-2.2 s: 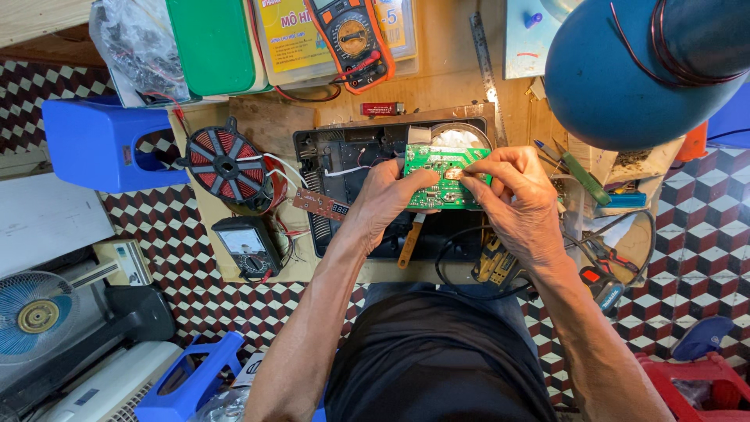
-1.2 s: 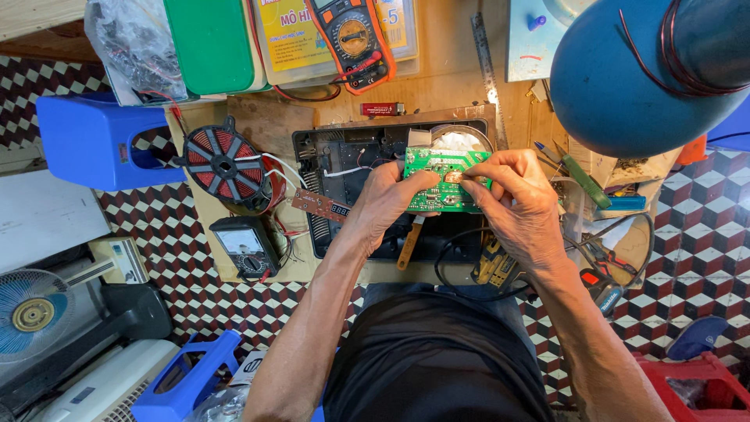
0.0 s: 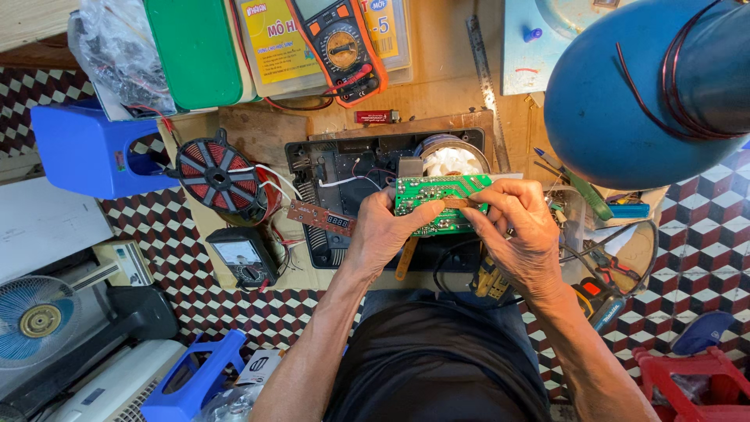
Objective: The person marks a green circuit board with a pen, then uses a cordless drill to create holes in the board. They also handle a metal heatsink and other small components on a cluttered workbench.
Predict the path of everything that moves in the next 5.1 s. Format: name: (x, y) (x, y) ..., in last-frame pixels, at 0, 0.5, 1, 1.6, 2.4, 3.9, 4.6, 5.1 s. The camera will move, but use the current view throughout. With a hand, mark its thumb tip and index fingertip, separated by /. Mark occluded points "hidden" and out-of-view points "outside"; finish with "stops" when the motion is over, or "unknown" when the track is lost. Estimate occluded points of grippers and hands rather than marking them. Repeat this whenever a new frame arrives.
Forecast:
green circuit board with metal heatsink: (444, 205) (445, 206) (446, 207) (458, 198) (448, 209) (473, 225) (512, 286) (510, 285)
left hand: (435, 207)/(433, 200) (436, 208)/(436, 198) (439, 202)/(436, 194) (440, 198)/(435, 186) (439, 206)/(437, 193) (448, 243)/(451, 233) (467, 314)/(494, 312) (470, 318)/(488, 309)
right hand: (468, 214)/(478, 197) (469, 213)/(478, 197) (473, 222)/(487, 196) (531, 347)/(542, 331) (466, 220)/(474, 198) (556, 204)/(549, 202) (583, 194)/(571, 207) (590, 195)/(571, 204)

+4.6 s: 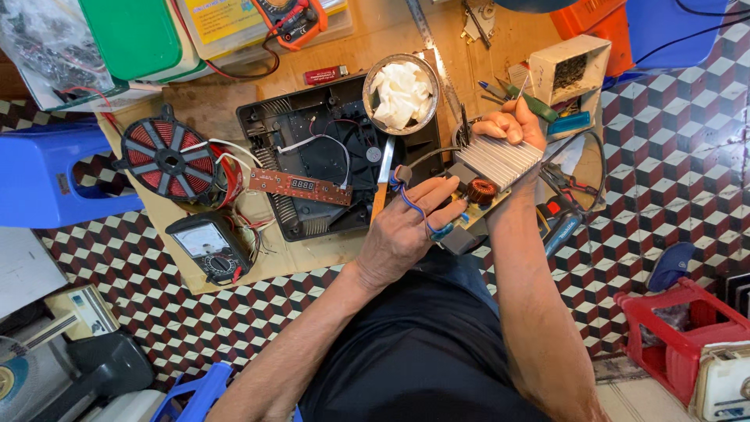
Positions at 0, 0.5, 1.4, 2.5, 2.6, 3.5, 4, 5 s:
thin wooden stick: (524, 83) (531, 81) (533, 79) (538, 77) (538, 76) (546, 75) (558, 73) (555, 71)
right hand: (529, 97)/(519, 109) (535, 96)/(518, 103) (534, 96)/(514, 99) (543, 94)/(523, 95) (543, 93)/(525, 97) (547, 87)/(530, 94) (558, 91)/(540, 98) (557, 87)/(537, 94)

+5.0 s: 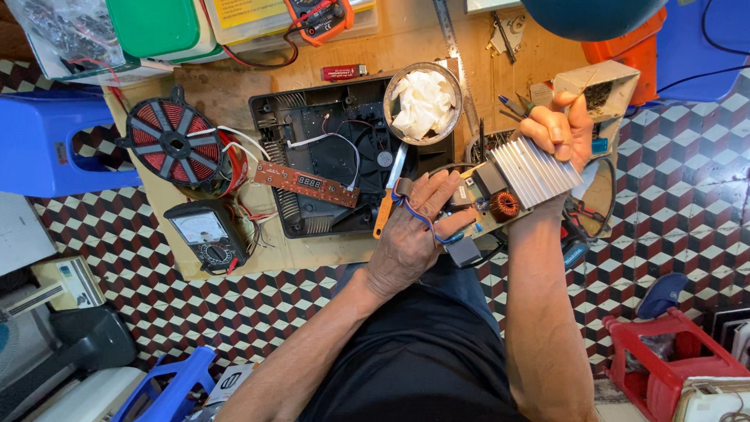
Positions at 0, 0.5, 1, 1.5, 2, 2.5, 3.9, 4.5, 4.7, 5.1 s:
thin wooden stick: (588, 84) (595, 85) (594, 86) (605, 90) (602, 88) (587, 82) (581, 87) (592, 80) stops
left hand: (456, 223)/(474, 208) (455, 224)/(477, 215) (455, 224)/(477, 215) (456, 232)/(480, 223) (453, 230)/(478, 220) (454, 223)/(471, 206) (423, 264)/(405, 232) (461, 246)/(462, 211) (460, 246)/(465, 211) (458, 248)/(473, 207)
right hand: (587, 100)/(567, 106) (588, 105)/(573, 111) (591, 102)/(575, 111) (603, 109)/(583, 112) (599, 105)/(580, 110) (586, 97)/(567, 105) (582, 102)/(565, 109) (587, 99)/(570, 105) stops

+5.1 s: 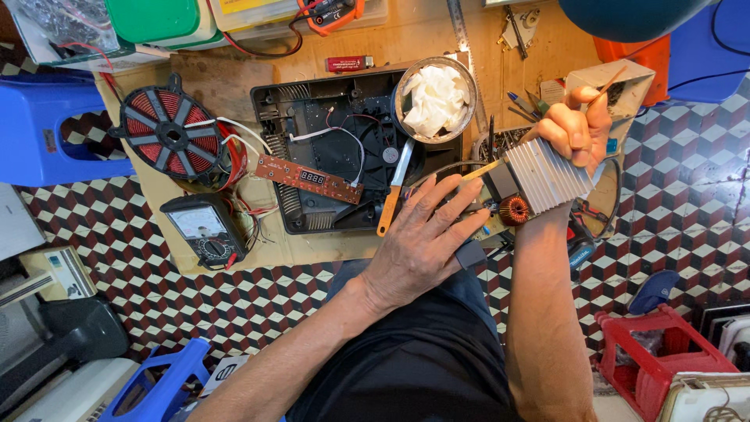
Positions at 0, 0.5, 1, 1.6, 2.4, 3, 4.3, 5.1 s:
green circuit board with metal heatsink: (509, 197) (507, 191) (525, 174) (507, 149) (466, 105) (448, 112) (469, 112) (469, 112)
thin wooden stick: (613, 80) (622, 71) (586, 70) (574, 71) (557, 73) (545, 68) hidden hidden
left hand: (466, 251)/(484, 210) (438, 266)/(428, 225) (486, 219)/(497, 172) (465, 192)/(470, 161) (426, 107)/(421, 75) (413, 105)/(390, 70) (401, 181)/(373, 167) (398, 148)/(397, 144)
right hand: (604, 98)/(589, 107) (611, 93)/(597, 101) (590, 83)/(580, 92) (570, 81)/(563, 92) (569, 89)/(554, 79) (549, 98)/(541, 78) outside outside/(734, 126)

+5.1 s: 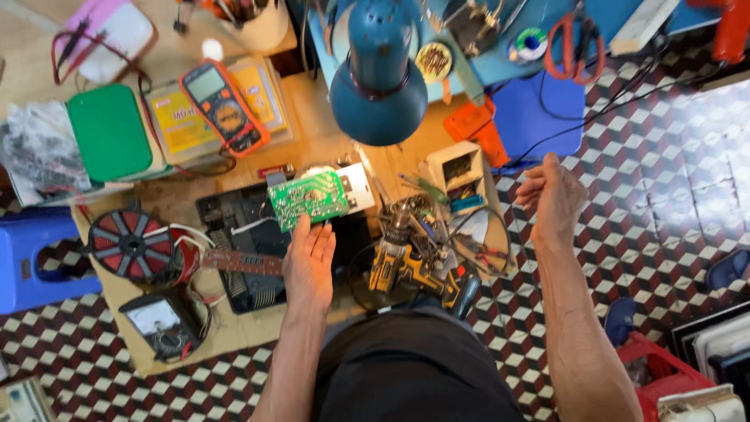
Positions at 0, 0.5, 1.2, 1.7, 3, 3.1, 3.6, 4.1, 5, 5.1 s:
green circuit board with metal heatsink: (320, 197) (320, 197) (324, 201) (321, 221) (304, 273) (303, 273) (305, 268) (304, 268) (313, 275) (314, 276)
left hand: (302, 223)/(310, 222) (282, 225)/(286, 220) (299, 218)/(302, 211) (295, 233)/(299, 220) (271, 269)/(326, 245) (267, 271)/(324, 245) (263, 274)/(322, 245) (266, 273)/(324, 245) (287, 261)/(340, 251) (286, 263)/(342, 251)
right hand: (546, 162)/(528, 178) (446, 265)/(448, 257) (372, 178)/(377, 175) (379, 216)/(384, 207) (324, 309)/(324, 278) (325, 307)/(326, 277) (323, 305)/(322, 280) (324, 309)/(321, 282) (336, 304)/(334, 279) (336, 303)/(334, 280)

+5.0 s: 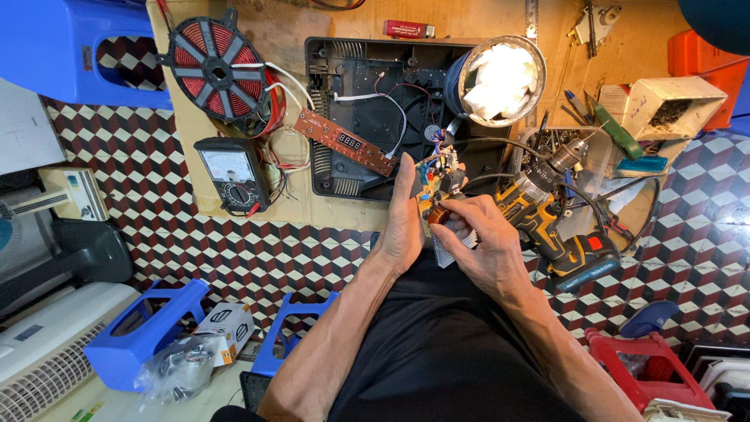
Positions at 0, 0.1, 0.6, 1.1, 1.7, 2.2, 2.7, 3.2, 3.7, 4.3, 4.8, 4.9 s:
green circuit board with metal heatsink: (443, 199) (443, 200) (443, 202) (442, 201) (443, 201) (441, 200) (439, 194) (438, 193) (480, 188) (528, 102) (522, 79) (520, 82)
left hand: (397, 163)/(456, 167) (396, 164)/(457, 168) (388, 167)/(455, 167) (386, 168)/(455, 166) (387, 168)/(459, 167) (386, 168)/(456, 165) (373, 162)/(449, 156) (373, 162)/(453, 159) (371, 161)/(431, 152) (483, 68)/(481, 61) (485, 93)/(480, 87) (487, 92)/(482, 93)
right hand: (437, 232)/(445, 203) (436, 231)/(444, 203) (433, 232)/(444, 207) (434, 234)/(443, 207) (434, 234)/(444, 207) (433, 234)/(444, 204) (433, 235)/(437, 201) (433, 234)/(436, 199) (488, 227)/(497, 183) (610, 44)/(574, 55) (581, 2)/(557, 12) (574, 1)/(549, 12)

